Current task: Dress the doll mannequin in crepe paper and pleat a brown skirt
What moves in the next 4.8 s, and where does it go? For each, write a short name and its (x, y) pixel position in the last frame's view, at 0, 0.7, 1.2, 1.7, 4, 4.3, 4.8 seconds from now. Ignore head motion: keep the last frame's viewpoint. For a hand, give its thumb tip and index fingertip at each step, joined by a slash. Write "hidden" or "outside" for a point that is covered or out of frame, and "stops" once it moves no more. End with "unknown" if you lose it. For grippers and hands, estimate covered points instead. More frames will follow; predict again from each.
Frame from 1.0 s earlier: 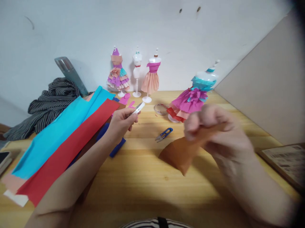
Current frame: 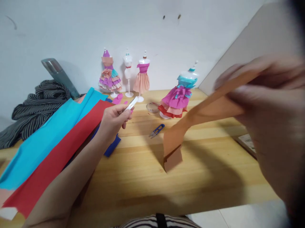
white tape roll: (131, 104) (133, 105) (133, 106) (134, 106) (134, 114) (140, 116) (133, 114)
brown crepe paper strip: (188, 124) (175, 143) (174, 143) (171, 144) (200, 114) (181, 143) (174, 129)
left hand: (132, 111)/(135, 111) (133, 112)/(135, 112) (133, 113)/(134, 115) (133, 113)/(133, 116) (140, 127)/(133, 123) (145, 132)/(138, 126) (139, 127)/(132, 123)
right hand: (211, 89)/(213, 86) (180, 123)/(184, 123) (176, 122)/(181, 124) (172, 165)/(166, 159) (235, 87)/(234, 85) (159, 132)/(154, 122) (181, 114)/(191, 118)

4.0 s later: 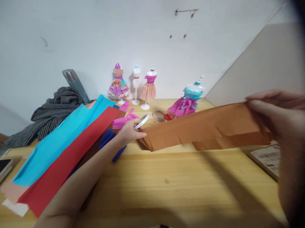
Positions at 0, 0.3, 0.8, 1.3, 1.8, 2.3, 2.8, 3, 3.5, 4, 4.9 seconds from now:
white tape roll: (142, 122) (147, 125) (141, 121) (148, 126) (143, 125) (141, 124) (139, 122) (139, 123) (131, 114) (142, 122) (140, 123)
brown crepe paper strip: (207, 127) (188, 154) (181, 139) (182, 155) (180, 143) (179, 145) (183, 141) (185, 142) (175, 140) (188, 145) (180, 143)
left hand: (147, 135)/(141, 130) (152, 140)/(145, 134) (146, 135)/(139, 130) (150, 141)/(145, 136) (146, 138)/(141, 133) (145, 136)/(139, 132) (140, 133)/(138, 128) (140, 132)/(140, 127) (134, 124)/(133, 120) (149, 129)/(146, 124) unknown
right hand: (243, 102)/(243, 100) (167, 141)/(161, 131) (188, 125)/(198, 130) (160, 144)/(155, 134) (175, 137)/(182, 137) (160, 135)/(172, 134) unknown

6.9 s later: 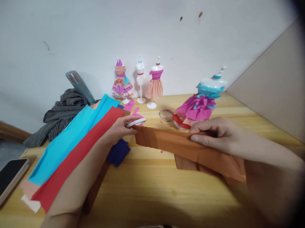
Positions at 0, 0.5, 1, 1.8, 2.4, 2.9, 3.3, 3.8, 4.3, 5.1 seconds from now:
white tape roll: (136, 122) (141, 127) (144, 130) (133, 121) (145, 130) (138, 125) (136, 124) (143, 131) (143, 132) (147, 132)
brown crepe paper strip: (195, 154) (195, 164) (198, 161) (193, 154) (196, 170) (185, 148) (188, 155) (202, 156) (204, 158) (200, 165)
left hand: (138, 132)/(142, 118) (143, 138)/(146, 122) (152, 138)/(146, 119) (140, 127)/(136, 114) (149, 142)/(146, 120) (140, 136)/(140, 116) (139, 134)/(139, 113) (147, 144)/(146, 120) (147, 142)/(146, 120) (151, 140)/(159, 132)
right hand: (189, 136)/(200, 145) (160, 146)/(157, 146) (155, 143)/(157, 145) (174, 134)/(176, 139) (160, 143)/(172, 152) unknown

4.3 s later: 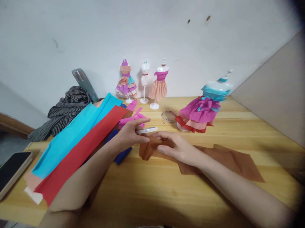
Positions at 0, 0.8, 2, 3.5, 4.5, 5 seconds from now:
white tape roll: (147, 130) (151, 131) (152, 129) (155, 135) (151, 143) (152, 145)
brown crepe paper strip: (207, 158) (204, 165) (209, 157) (217, 161) (208, 158) (206, 157)
left hand: (151, 141)/(150, 119) (155, 139)/(163, 132) (155, 140)/(163, 142) (157, 141)/(152, 146) (156, 151)/(157, 156) (157, 151)/(158, 157)
right hand: (155, 147)/(155, 144) (161, 143)/(159, 144) (158, 140)/(158, 146) (164, 143)/(171, 151) (159, 151)/(160, 157) (159, 151)/(158, 157)

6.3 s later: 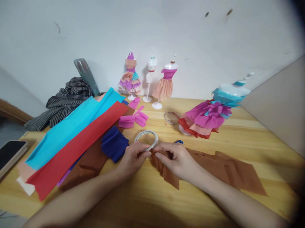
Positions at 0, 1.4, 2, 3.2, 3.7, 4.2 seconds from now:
right hand: (157, 154)/(153, 158) (156, 154)/(152, 158) (157, 154)/(152, 158) (157, 151)/(159, 157) (157, 151)/(164, 157) (158, 154)/(157, 159)

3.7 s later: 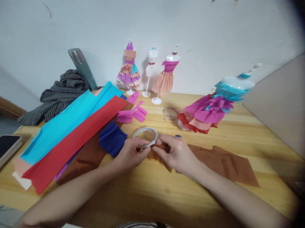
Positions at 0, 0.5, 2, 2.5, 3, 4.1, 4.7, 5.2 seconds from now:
white tape roll: (145, 137) (145, 137) (148, 146) (145, 149) (144, 147) (145, 152) (144, 152) (141, 150)
brown crepe paper strip: (205, 158) (204, 158) (203, 166) (204, 168) (205, 175) (182, 191) (173, 186) (199, 176)
left hand: (149, 147)/(151, 152) (148, 147)/(148, 153) (146, 141)/(151, 153) (150, 157)/(150, 150) (149, 155)/(146, 163) (148, 162)/(143, 168) (148, 164)/(145, 173) (148, 164)/(145, 174)
right hand: (156, 146)/(163, 152) (156, 148)/(156, 154) (157, 151)/(165, 155) (155, 151)/(162, 155) (156, 153)/(162, 159) (152, 165)/(159, 169) (154, 157)/(164, 163) (155, 155)/(164, 161)

